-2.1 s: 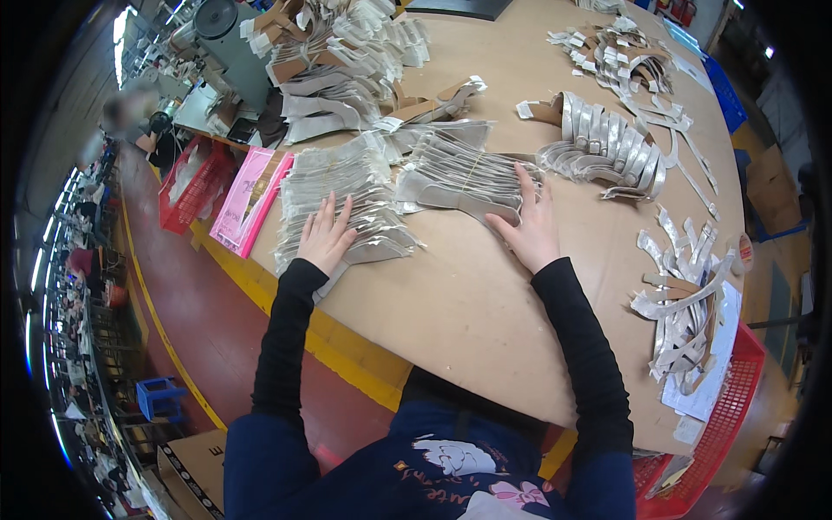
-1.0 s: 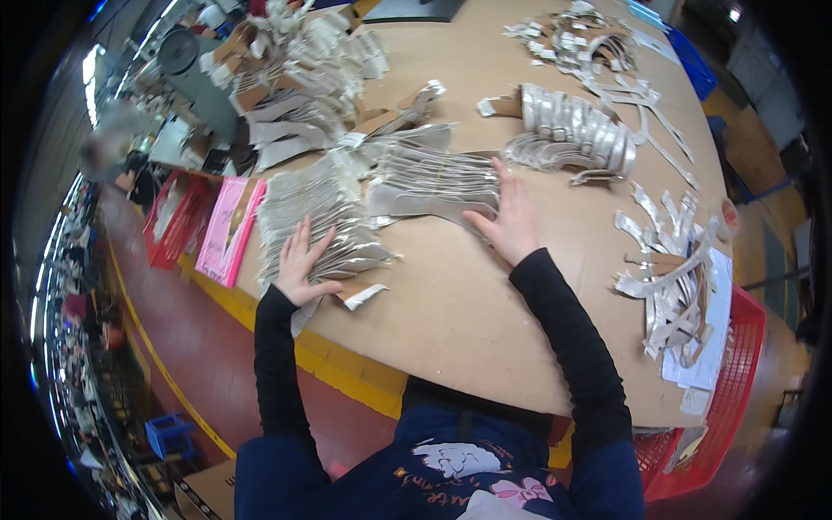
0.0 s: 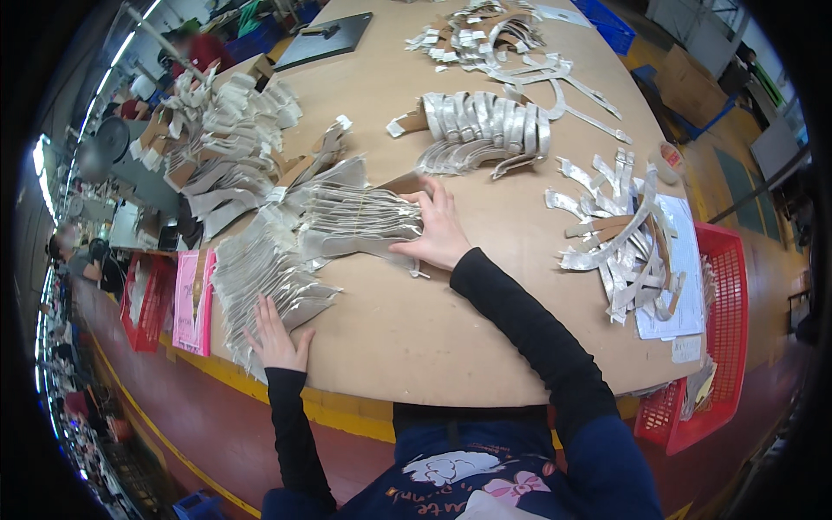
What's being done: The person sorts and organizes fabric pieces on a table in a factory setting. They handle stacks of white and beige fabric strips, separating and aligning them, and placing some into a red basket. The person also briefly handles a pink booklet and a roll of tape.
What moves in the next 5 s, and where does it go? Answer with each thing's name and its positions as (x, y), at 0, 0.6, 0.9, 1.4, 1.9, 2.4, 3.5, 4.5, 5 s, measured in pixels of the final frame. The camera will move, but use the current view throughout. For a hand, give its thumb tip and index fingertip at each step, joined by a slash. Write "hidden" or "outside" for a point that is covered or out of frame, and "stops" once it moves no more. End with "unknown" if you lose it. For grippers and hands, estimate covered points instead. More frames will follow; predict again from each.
large fanned stack of grey fabric pieces: (266, 279) (249, 276) stops
banded bundle of grey fabric pieces: (359, 221) (354, 234) (387, 230) (410, 260) (358, 361) (289, 319) hidden hidden hidden
banded bundle of grey fabric pieces: hidden hidden hidden hidden hidden hidden (673, 275) (666, 273) (725, 275)
left hand: (306, 329)/(268, 297) (319, 313)/(305, 290) (356, 285)/(330, 257) (382, 300)/(331, 247) (346, 382)/(312, 345) (329, 334)/(296, 309) (541, 416)/(571, 391) unknown
right hand: (398, 247)/(408, 190) (404, 246)/(408, 211) (445, 230)/(440, 194) (481, 271)/(475, 232) (437, 345)/(415, 310) (335, 311)/(320, 270) (684, 279)/(686, 276) (658, 276)/(679, 274) (728, 285)/(737, 265)

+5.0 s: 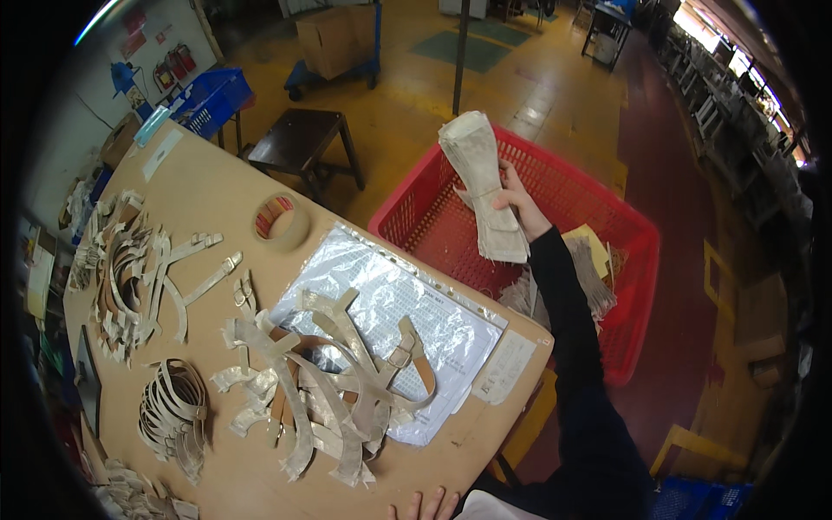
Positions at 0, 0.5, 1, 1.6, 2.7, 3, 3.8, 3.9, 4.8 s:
banded bundle of grey fabric pieces: (484, 190) (524, 194) (477, 205) (460, 247) (460, 247) (460, 247) hidden hidden hidden
banded bundle of grey and tan fabric pieces: (497, 216) (497, 216) (497, 215) (497, 214) (493, 208) (493, 208) (525, 172) (518, 151) outside
right hand: (494, 203)/(486, 160) (545, 242)/(532, 145) (476, 219)/(481, 177) (518, 230)/(518, 236) (482, 243)/(512, 202) (486, 238)/(514, 201) (548, 169)/(535, 176) (561, 161)/(545, 158) outside

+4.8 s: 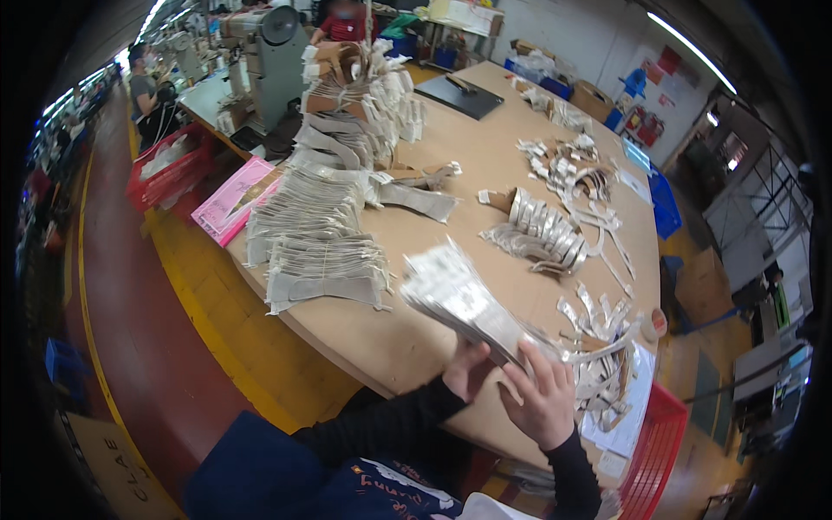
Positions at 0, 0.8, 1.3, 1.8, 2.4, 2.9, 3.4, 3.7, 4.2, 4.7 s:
banded bundle of grey and tan fabric pieces: (471, 309) (407, 214) (412, 219) (417, 218) (423, 217) stops
left hand: (473, 343)/(495, 319) (430, 260)/(433, 253) (413, 244)/(405, 251) (404, 226)/(414, 243) (453, 261)/(456, 257) (456, 280)/(460, 280) (457, 291)/(461, 289) stops
right hand: (509, 386)/(504, 362) (440, 255)/(458, 204) (438, 258)/(467, 213) (451, 251)/(475, 212) (459, 251)/(474, 222) (486, 333)/(486, 314) (629, 380)/(647, 376) (632, 415)/(638, 412) (594, 394)/(628, 385) (569, 388)/(599, 366)

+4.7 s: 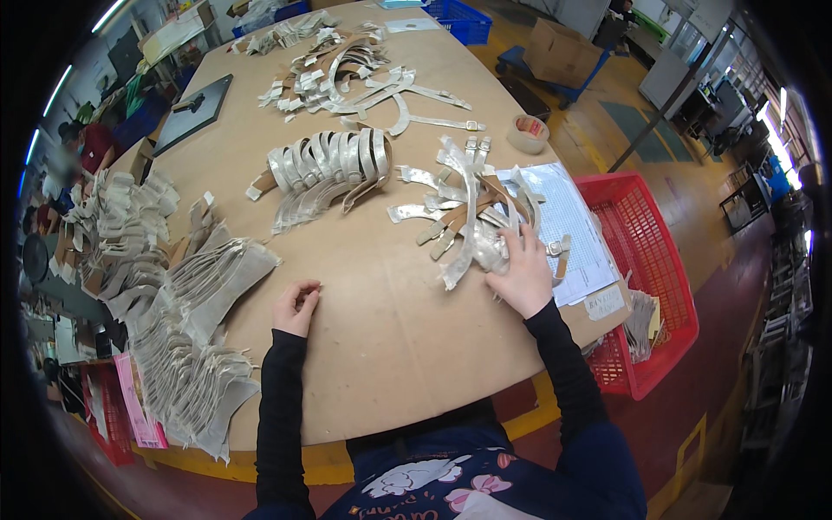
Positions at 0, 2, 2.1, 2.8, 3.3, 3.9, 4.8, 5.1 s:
loose bunch of silver straps: (478, 214) (551, 184) (554, 185) (553, 214) (542, 220) stops
left hand: (314, 293)/(315, 284) (320, 295)/(321, 289) (320, 296)/(322, 289) (320, 293)/(322, 287) (321, 291)/(324, 283) (367, 357)/(371, 325) (292, 433)/(318, 425) (285, 358)/(275, 337)
right hand: (493, 274)/(503, 229) (559, 179)/(567, 162) (570, 177)/(577, 163) (494, 233)/(496, 182) (434, 215)/(431, 189) (421, 384)/(421, 336) (356, 498)/(330, 483) (390, 484)/(366, 482)

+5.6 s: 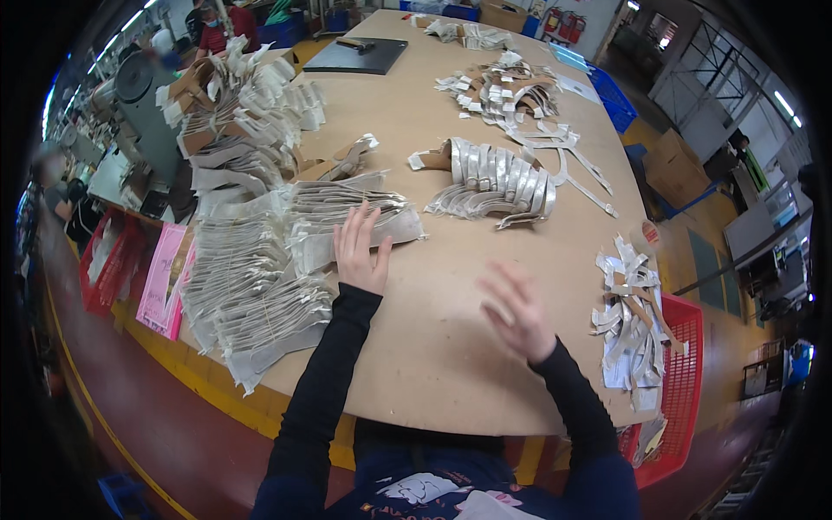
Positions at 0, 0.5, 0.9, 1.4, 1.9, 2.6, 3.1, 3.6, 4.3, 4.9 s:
curved silver sandal upper with tan lining: (538, 201) (538, 201) (539, 198) (566, 214) (549, 268) (543, 262) (552, 293) (548, 295) (547, 317) (551, 317)
left hand: (386, 239)/(375, 211) (431, 282)/(442, 271) (471, 251)/(480, 236) (494, 235)/(503, 200) (493, 279)/(498, 264) (486, 279)/(500, 254) (509, 318)/(523, 306) (502, 320)/(512, 309) (508, 323)/(520, 313) (482, 298)/(501, 281)
right hand: (490, 306)/(484, 282) (562, 219)/(572, 207) (526, 216)/(525, 210) (568, 209)/(566, 208) (550, 257)/(547, 254) (544, 278)/(554, 269) (553, 318)/(551, 309) (551, 324)/(550, 306) (545, 345)/(545, 333) (551, 343)/(547, 328)

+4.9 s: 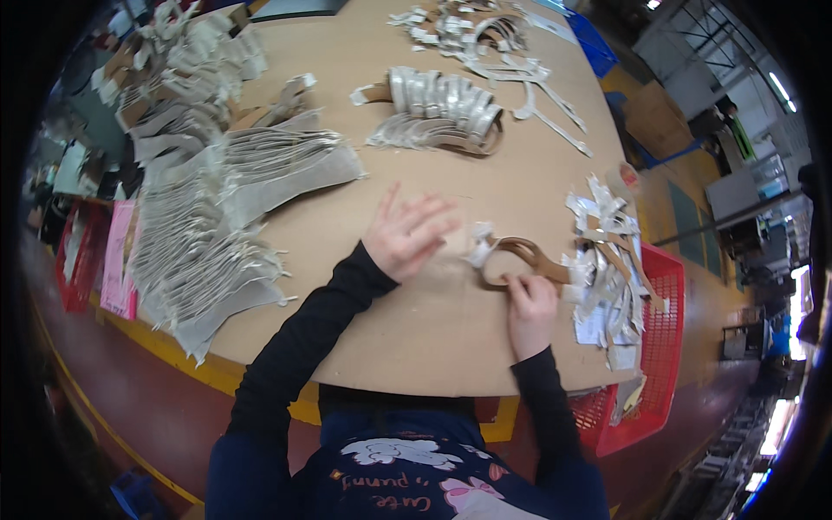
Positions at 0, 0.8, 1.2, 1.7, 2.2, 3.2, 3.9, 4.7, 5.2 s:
curved silver sandal upper with tan lining: (514, 263) (535, 225) stops
left hand: (433, 242)/(452, 222) (329, 196)/(319, 173) (322, 199)/(313, 183) (324, 196)/(314, 193) (320, 191)/(318, 173) (325, 196)/(311, 194) (327, 195)/(313, 179) stops
right hand: (516, 292)/(510, 275) (374, 173)/(372, 155) (377, 163)/(372, 159) (373, 165)/(364, 160) (365, 177)/(349, 165) (370, 172)/(355, 164) (367, 179)/(349, 172) (362, 181)/(348, 168) (363, 183)/(346, 165)

